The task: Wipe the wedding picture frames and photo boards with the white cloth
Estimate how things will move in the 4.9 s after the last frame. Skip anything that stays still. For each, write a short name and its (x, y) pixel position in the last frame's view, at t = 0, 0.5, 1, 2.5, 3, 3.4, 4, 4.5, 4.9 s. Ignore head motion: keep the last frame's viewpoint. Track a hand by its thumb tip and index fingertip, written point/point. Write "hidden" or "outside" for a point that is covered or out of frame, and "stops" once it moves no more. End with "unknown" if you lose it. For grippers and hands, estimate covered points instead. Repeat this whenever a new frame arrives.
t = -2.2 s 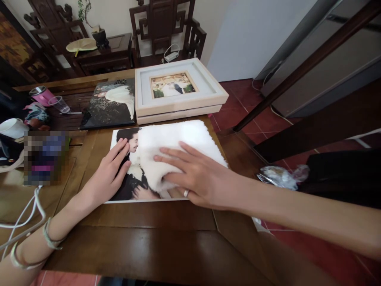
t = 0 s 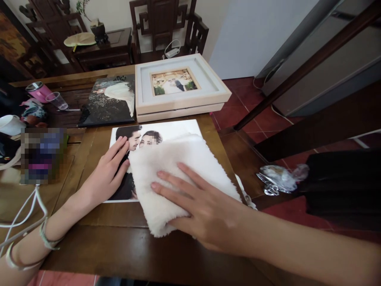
white fluffy cloth: (181, 181) (186, 158) (183, 178) (188, 157) (186, 154) (187, 129) (188, 188) (192, 130) (197, 200)
right hand: (180, 216)/(167, 219) (190, 191)/(170, 191) (184, 212)/(171, 215) (187, 190)/(169, 191) (187, 181)/(170, 183) (184, 154)/(173, 154) (183, 223)/(174, 226) (188, 153)/(178, 152) (191, 236)/(195, 242)

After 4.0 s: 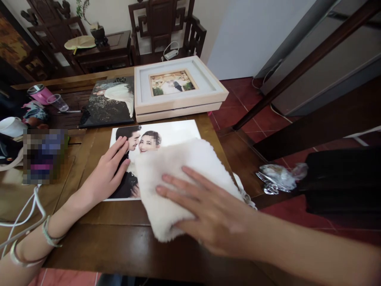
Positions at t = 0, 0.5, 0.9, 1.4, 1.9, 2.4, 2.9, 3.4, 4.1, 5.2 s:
white fluffy cloth: (186, 186) (189, 129) (194, 197) (188, 129) (192, 203) (181, 131) (179, 198) (176, 131) (172, 140) (166, 136)
left hand: (130, 161)/(131, 142) (129, 160)/(130, 142) (130, 160)/(131, 142) (129, 161)/(130, 142) (129, 161)/(130, 142) (128, 160)/(129, 143) (129, 160)/(130, 142) (129, 161)/(130, 142) (128, 161)/(130, 143) (121, 154)/(124, 136)
right hand: (181, 219)/(173, 222) (186, 152)/(176, 151) (189, 231)/(192, 238) (189, 154)/(181, 154) (185, 242)/(188, 247) (179, 155)/(168, 155) (172, 238)/(169, 242) (172, 158)/(159, 155) (167, 165)/(151, 161) (153, 163)/(138, 157)

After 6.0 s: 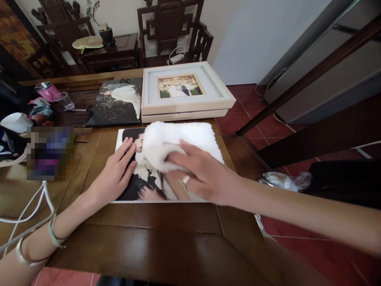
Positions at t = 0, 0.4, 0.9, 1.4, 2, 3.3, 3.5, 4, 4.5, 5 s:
white fluffy cloth: (182, 148) (142, 128) (205, 135) (189, 196) (211, 159) (211, 177) (207, 141) (217, 173) (208, 152) (204, 171)
right hand: (175, 169)/(166, 173) (127, 138)/(126, 141) (192, 136)/(198, 142) (199, 232)/(180, 236) (206, 187)/(193, 190) (214, 205)/(203, 211) (207, 160)/(198, 162) (219, 203)/(217, 214) (204, 174)/(194, 175) (197, 201)/(184, 203)

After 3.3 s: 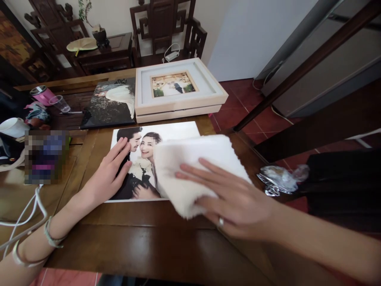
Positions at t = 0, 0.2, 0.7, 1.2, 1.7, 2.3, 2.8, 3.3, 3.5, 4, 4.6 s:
white fluffy cloth: (201, 173) (196, 138) (207, 170) (198, 149) (194, 167) (179, 143) (185, 177) (174, 150) (173, 131) (181, 200) (167, 131)
right hand: (204, 201)/(193, 207) (196, 156)/(189, 159) (209, 199)/(207, 209) (194, 170)/(185, 172) (187, 198)/(176, 200) (178, 167)/(165, 167) (175, 213)/(168, 211) (170, 176)/(155, 171) (166, 154)/(156, 152) (171, 247)/(164, 241) (160, 151)/(152, 149)

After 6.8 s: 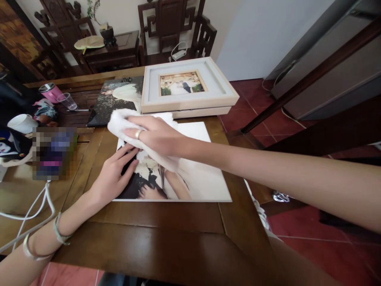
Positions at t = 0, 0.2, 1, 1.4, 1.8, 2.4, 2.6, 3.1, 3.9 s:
white fluffy cloth: (146, 137) (141, 133) (202, 191) (199, 143) (208, 161) (200, 149) (205, 150) (201, 181) (198, 179)
right hand: (126, 130)/(120, 134) (123, 129)/(121, 136) (204, 224)/(193, 232) (200, 163)/(190, 167) (204, 187)/(190, 190) (198, 171)/(186, 173) (201, 177)/(191, 180) (197, 212)/(195, 219) (194, 212)/(196, 220)

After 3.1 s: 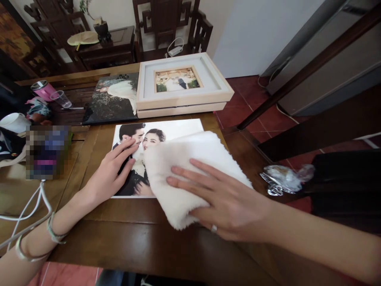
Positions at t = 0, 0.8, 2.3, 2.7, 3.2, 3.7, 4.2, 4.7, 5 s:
white fluffy cloth: (195, 176) (192, 174) (188, 184) (186, 162) (193, 156) (192, 162) (187, 172) (187, 164) (187, 165)
right hand: (191, 207)/(189, 213) (188, 207)/(190, 214) (175, 217)/(178, 216) (185, 192)/(178, 195) (186, 188)/(178, 189) (186, 192)/(180, 196) (180, 202)/(180, 208) (183, 192)/(180, 198) (182, 193)/(179, 198)

